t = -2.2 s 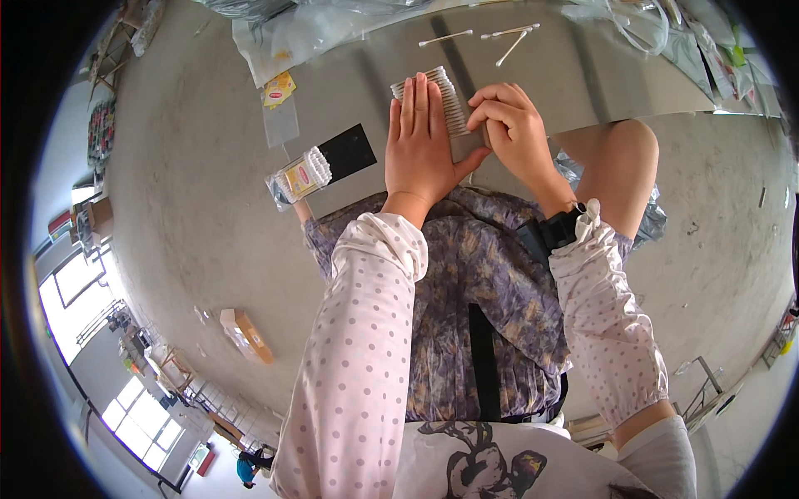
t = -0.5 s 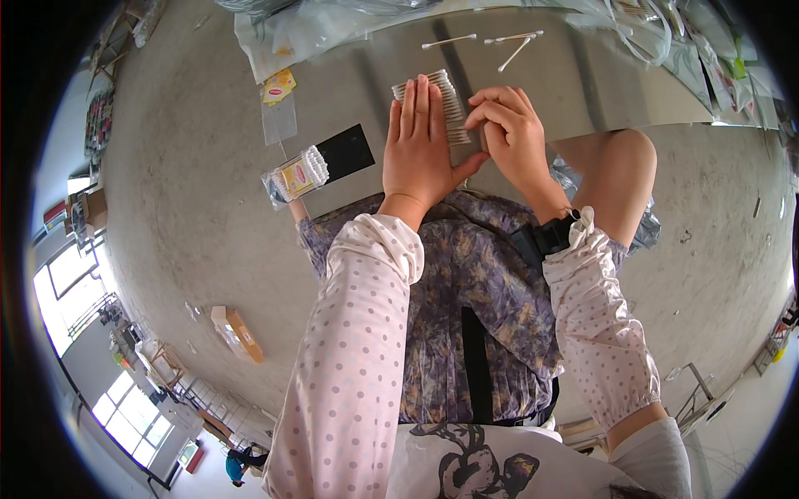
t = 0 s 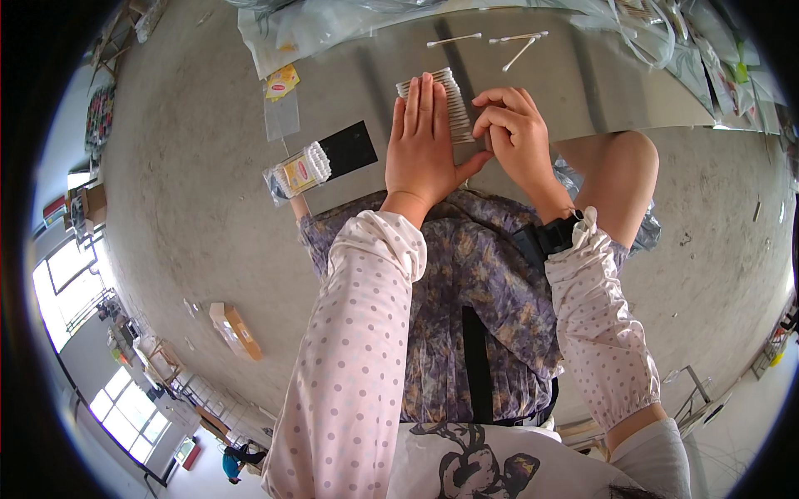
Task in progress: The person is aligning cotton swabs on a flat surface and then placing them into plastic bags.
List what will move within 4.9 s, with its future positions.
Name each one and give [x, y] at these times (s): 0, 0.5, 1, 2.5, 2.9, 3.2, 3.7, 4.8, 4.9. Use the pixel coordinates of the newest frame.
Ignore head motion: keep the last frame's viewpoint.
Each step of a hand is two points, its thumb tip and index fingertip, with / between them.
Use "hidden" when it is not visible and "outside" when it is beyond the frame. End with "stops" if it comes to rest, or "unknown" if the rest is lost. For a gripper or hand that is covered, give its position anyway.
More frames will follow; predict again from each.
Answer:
right hand: [492, 121]/[482, 129] [490, 123]/[481, 131] [495, 120]/[476, 119] [491, 124]/[482, 130] [493, 120]/[479, 122] [497, 118]/[477, 114] [493, 117]/[474, 109] [486, 113]/[468, 105] [483, 102]/[469, 96]

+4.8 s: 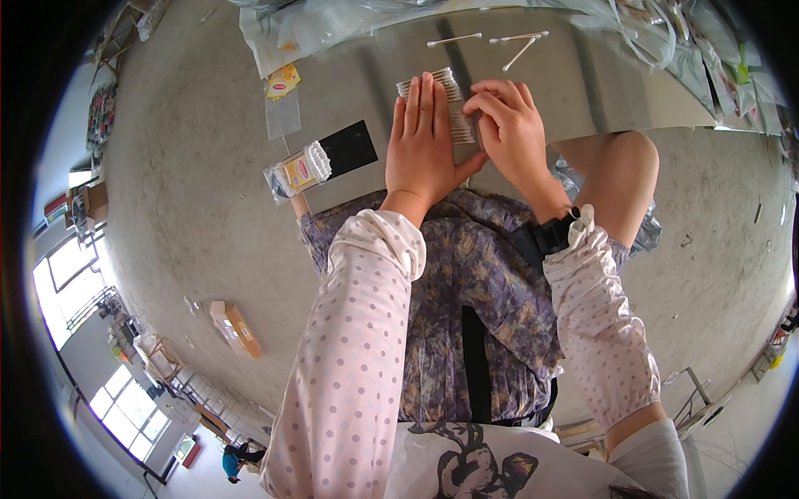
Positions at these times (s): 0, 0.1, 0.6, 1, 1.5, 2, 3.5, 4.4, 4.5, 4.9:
row of cotton swabs: [452, 110] [452, 110] [452, 112] [453, 109] [492, 122] [503, 131] [392, 140] [375, 144] [367, 147] [352, 156]
small bunch of cotton swabs: [428, 81] [428, 81] [430, 81] [430, 78] [453, 76] [493, 53] [446, 57] stops
left hand: [488, 150]/[437, 82] [489, 152]/[437, 83] [484, 154]/[436, 86] [486, 151]/[438, 83] [516, 156]/[462, 82] [491, 137]/[476, 89] [353, 117]/[354, 85] [274, 160]/[281, 159] [288, 149]/[297, 157] [294, 141]/[312, 150]
right hand: [487, 113]/[469, 105] [485, 103]/[470, 96] [480, 103]/[467, 99] [478, 100]/[470, 97] [500, 73]/[500, 69] [504, 73]/[506, 48] [404, 105]/[390, 72] [382, 104]/[368, 69] [372, 106]/[359, 74] [355, 116]/[340, 86]

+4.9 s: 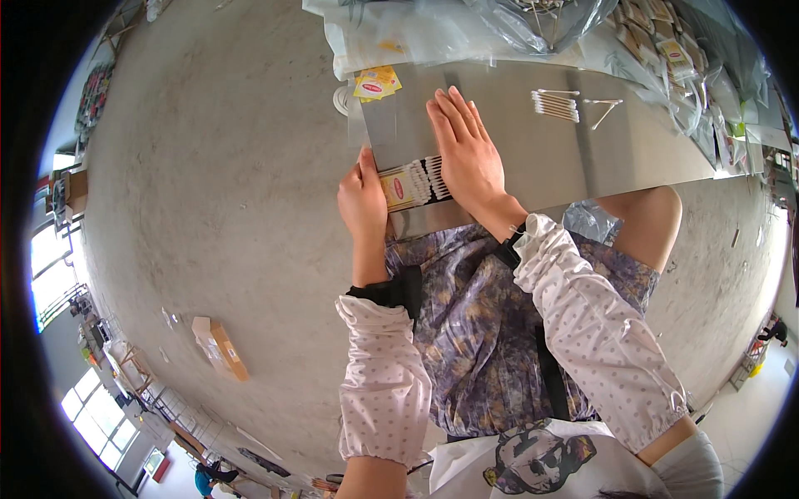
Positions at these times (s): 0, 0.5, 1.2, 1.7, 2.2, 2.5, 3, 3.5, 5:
clear swab bag with yellow label: [399, 187] [402, 186] [400, 187] [400, 187] [401, 186] [403, 183] [396, 186] [393, 187] [384, 205]
left hand: [366, 149]/[373, 163] [365, 148]/[378, 171] [364, 149]/[374, 174] [364, 149]/[372, 173] [426, 203]/[375, 160] [424, 203]/[386, 161] [364, 170]/[348, 165] [388, 159]/[377, 171] [385, 171]/[372, 167]
right hand: [445, 137]/[435, 102] [425, 143]/[418, 109] [433, 132]/[426, 104] [424, 138]/[419, 111] [421, 138]/[417, 112] unknown

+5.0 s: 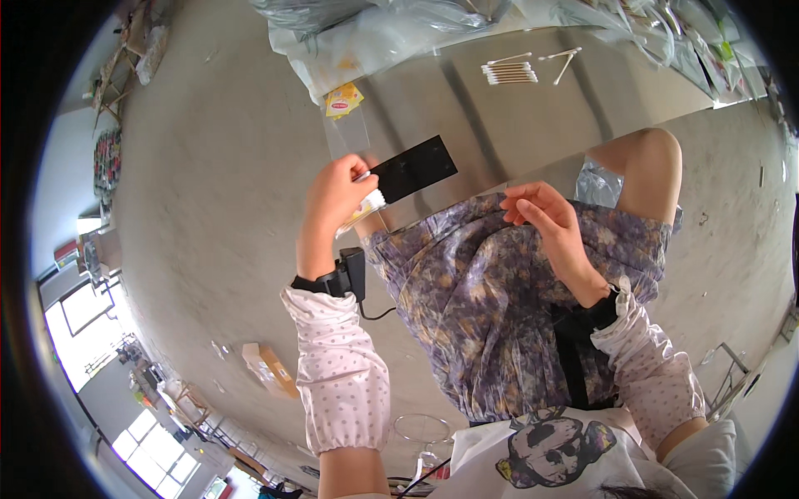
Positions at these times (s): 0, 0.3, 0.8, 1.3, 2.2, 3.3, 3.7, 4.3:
clear swab bag with yellow label: [361, 206] [316, 257] [490, 180] [506, 151] [507, 154] [515, 147] [531, 158] [540, 166]
left hand: [372, 178]/[360, 177] [317, 225]/[311, 230] [486, 174]/[475, 159] [496, 144]/[502, 135] [504, 150]/[502, 140] [493, 171]/[485, 154] [499, 186]/[496, 167] [509, 200]/[496, 176]
right hand: [522, 200]/[507, 194] [522, 210]/[510, 203] [509, 164]/[484, 152] [521, 135]/[501, 132] [512, 140]/[497, 134] [510, 175]/[506, 134] [523, 207]/[522, 155] [524, 205]/[535, 157]

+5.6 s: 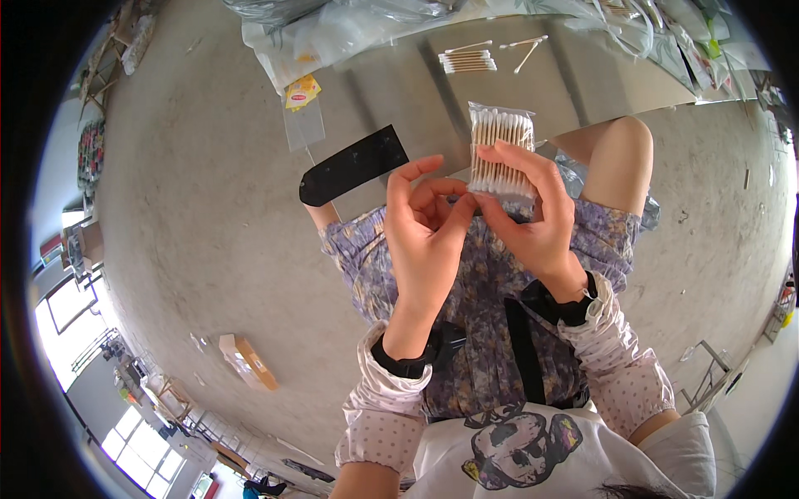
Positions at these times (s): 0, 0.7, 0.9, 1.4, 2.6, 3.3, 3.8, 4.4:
clear swab bag with yellow label: [502, 152] [493, 152] [482, 160] [460, 190] [423, 151] [428, 148] stops
left hand: [468, 197]/[438, 165] [463, 201]/[434, 164] [458, 204]/[424, 170] [442, 204]/[437, 168] [416, 153]/[420, 141] [423, 148]/[415, 142] [409, 149]/[408, 135] [420, 144]/[417, 134]
right hand: [481, 194]/[496, 145] [480, 191]/[492, 139] [472, 194]/[481, 143] [464, 208]/[451, 156] [435, 144]/[430, 143] [435, 141]/[442, 127] [441, 131]/[436, 123] [443, 136]/[438, 130]

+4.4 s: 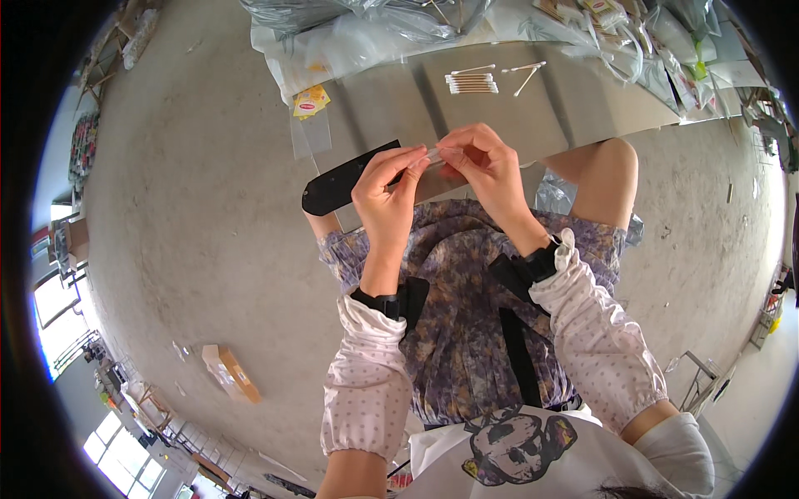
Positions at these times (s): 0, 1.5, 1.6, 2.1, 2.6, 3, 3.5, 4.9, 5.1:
clear swab bag with yellow label: [433, 158] [481, 303] [487, 301] [500, 299] [506, 288] [500, 284] [503, 301] [510, 311] [498, 328]
left hand: [423, 158]/[421, 149] [459, 307]/[461, 300] [459, 312]/[463, 304] [455, 325]/[466, 307] [463, 311]/[467, 298] [458, 315]/[459, 312] [479, 329]/[468, 328] [479, 362]/[448, 352] [491, 343]/[477, 327]
right hand: [445, 152]/[440, 146] [502, 310]/[501, 306] [502, 314]/[502, 308] [498, 329]/[500, 322] [503, 331]/[498, 322] [496, 329]/[498, 324] [524, 315]/[524, 311] [534, 309]/[534, 305] [525, 320]/[520, 313]

